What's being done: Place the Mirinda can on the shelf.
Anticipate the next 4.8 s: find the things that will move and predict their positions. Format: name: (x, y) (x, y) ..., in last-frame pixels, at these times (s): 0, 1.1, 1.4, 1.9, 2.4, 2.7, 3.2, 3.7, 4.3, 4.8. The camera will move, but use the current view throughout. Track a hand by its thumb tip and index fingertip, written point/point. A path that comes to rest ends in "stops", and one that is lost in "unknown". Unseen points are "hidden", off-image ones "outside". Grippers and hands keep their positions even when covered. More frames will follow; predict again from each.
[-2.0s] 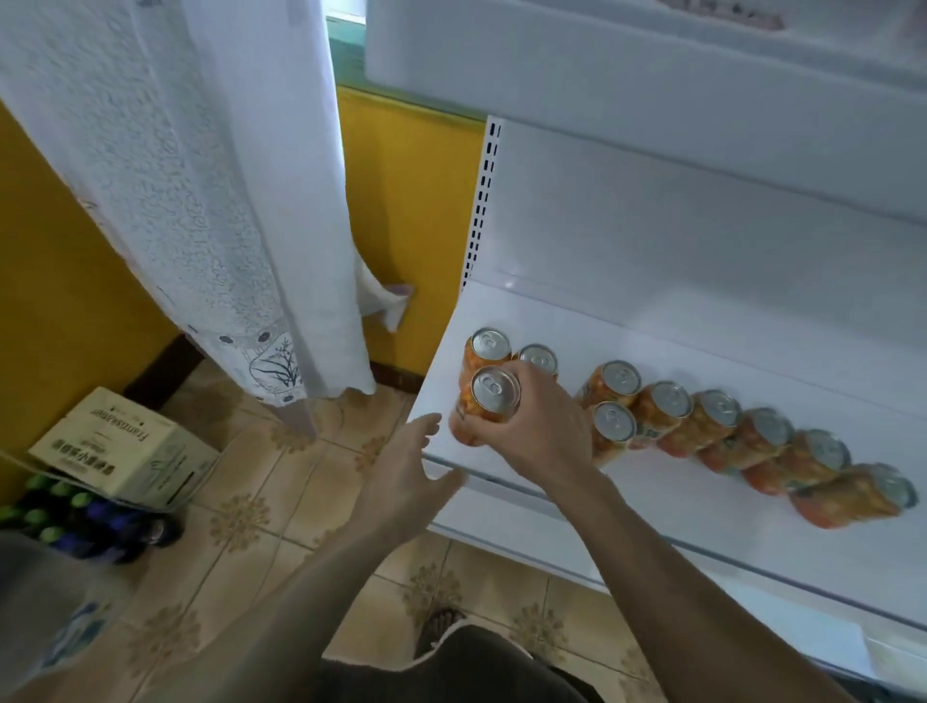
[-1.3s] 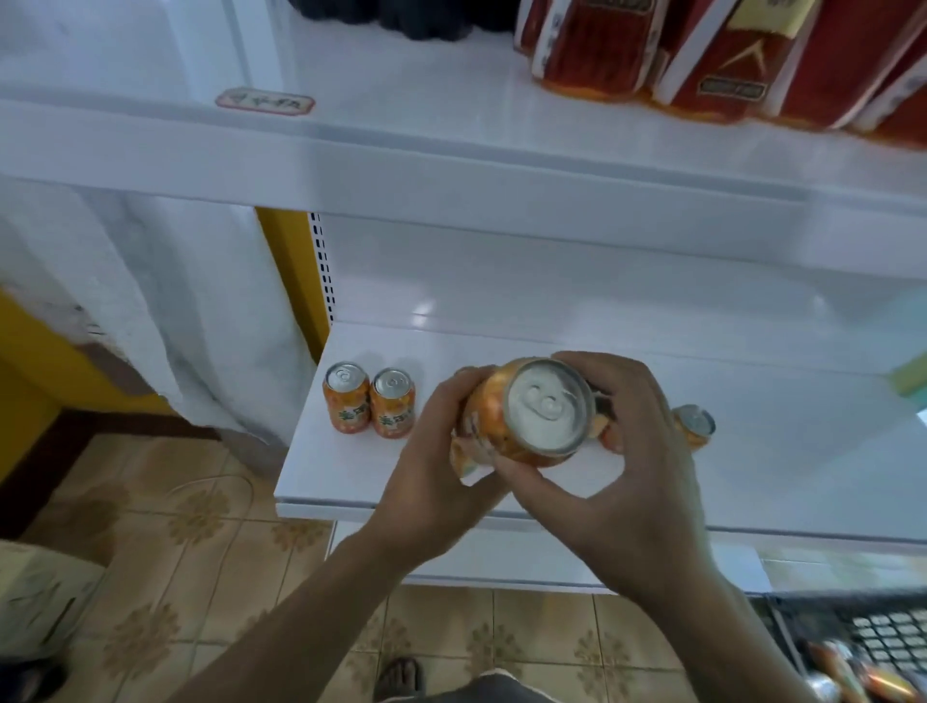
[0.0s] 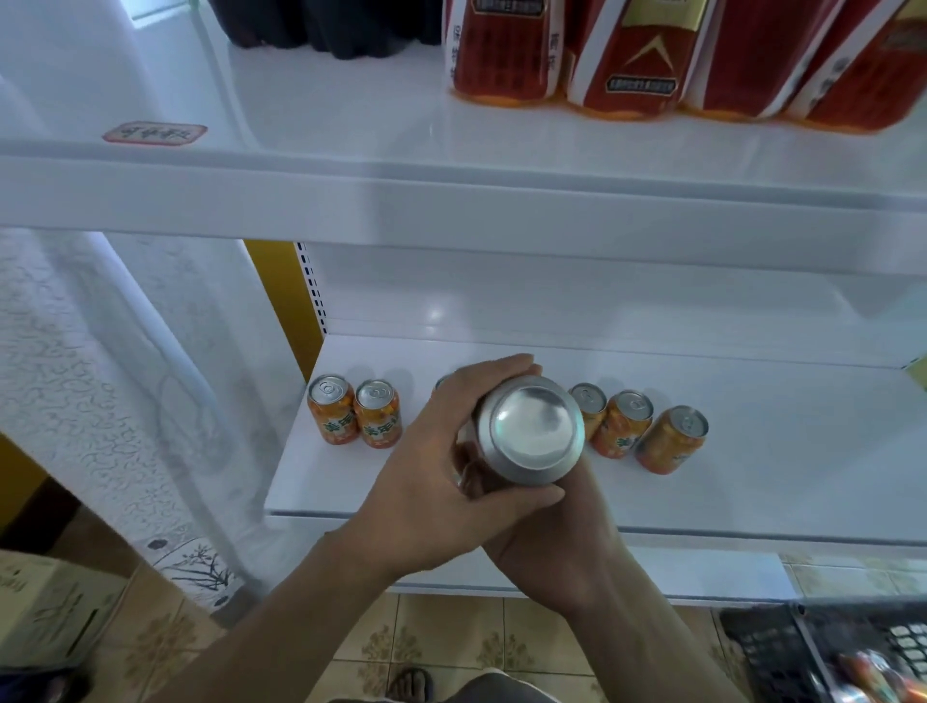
orange Mirinda can: (521, 433) (485, 414) (483, 403) (501, 423) (514, 454) (482, 451) (485, 464) stops
orange Mirinda can: (378, 413) (378, 413) (378, 413) (378, 413) (378, 413) (378, 413) (378, 413) (370, 407) (378, 418) (413, 421)
left hand: (555, 481)/(520, 355) (445, 370)/(454, 359) (434, 363)/(444, 362) (470, 434)/(471, 358) (439, 452)/(432, 436) (411, 469)/(404, 450) (376, 452)/(365, 435) (337, 458)/(328, 435) (412, 427)/(392, 390) (434, 475)/(387, 350)
right hand: (518, 406)/(472, 407) (505, 416)/(520, 362) (486, 414)/(519, 343) (513, 395)/(465, 451) (496, 446)/(535, 419) (472, 463)/(494, 417) (405, 396)/(416, 361) (360, 422)/(381, 374) (339, 460)/(366, 355) (460, 389)/(415, 399)

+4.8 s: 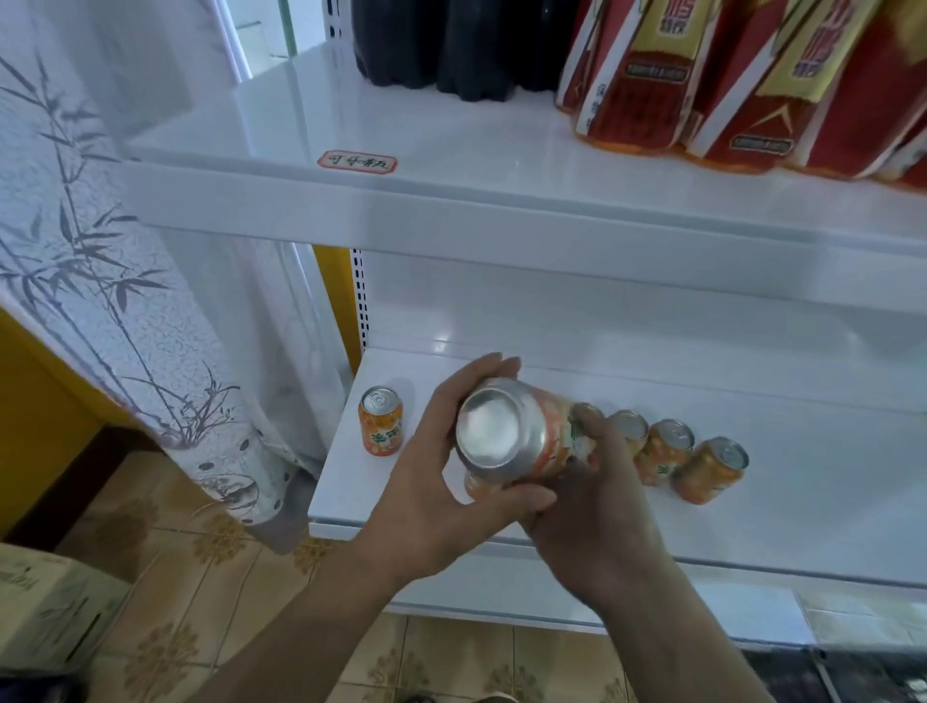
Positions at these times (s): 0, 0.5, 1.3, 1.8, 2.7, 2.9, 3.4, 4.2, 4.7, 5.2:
orange Mirinda can: (519, 432) (522, 442) (493, 423) (510, 429) (594, 489) (581, 482) stops
orange Mirinda can: (381, 420) (381, 420) (381, 420) (381, 420) (381, 420) (381, 420) (381, 420) (413, 415) (561, 417) (593, 417)
left hand: (544, 484)/(498, 364) (564, 497)/(518, 353) (474, 410)/(467, 360) (495, 394)/(483, 376) (563, 500)/(549, 484) (550, 511)/(532, 489) (439, 488)/(419, 473) (415, 463)/(376, 398) (554, 463)/(525, 375) (613, 463)/(590, 359)
right hand: (560, 404)/(503, 412) (523, 421)/(468, 419) (525, 403)/(538, 387) (517, 431)/(547, 380) (585, 490)/(601, 455) (575, 488)/(587, 443) (477, 430)/(484, 391) (378, 432)/(419, 381) (550, 427)/(597, 360) (612, 406)/(547, 416)

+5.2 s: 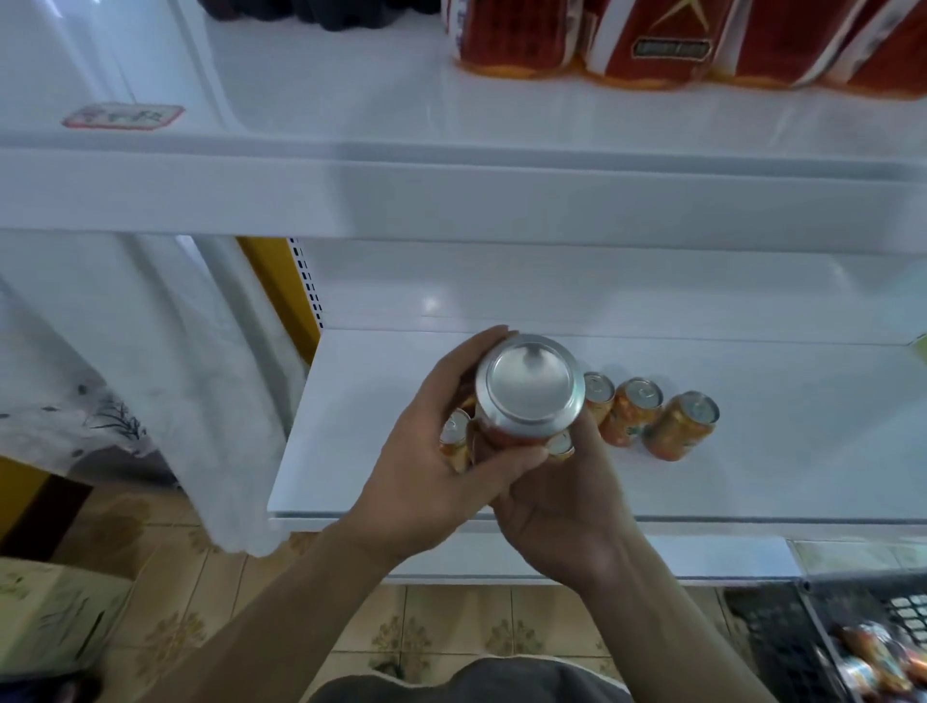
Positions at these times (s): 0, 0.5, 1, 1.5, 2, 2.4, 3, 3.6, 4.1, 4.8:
orange Mirinda can: (524, 394) (582, 406) (612, 412) (684, 445) (660, 462) (675, 465) (740, 566) outside outside outside
left hand: (535, 449)/(503, 334) (611, 462)/(583, 345) (685, 424)/(608, 332) (742, 447)/(660, 373) (672, 452)/(651, 385) (616, 460)/(645, 403) (756, 648)/(759, 495) outside outside outside
right hand: (541, 381)/(472, 398) (564, 402)/(499, 413) (674, 421)/(597, 413) (738, 475)/(720, 411) (728, 446)/(686, 418) (729, 461)/(623, 471) (719, 531)/(675, 610) outside outside outside

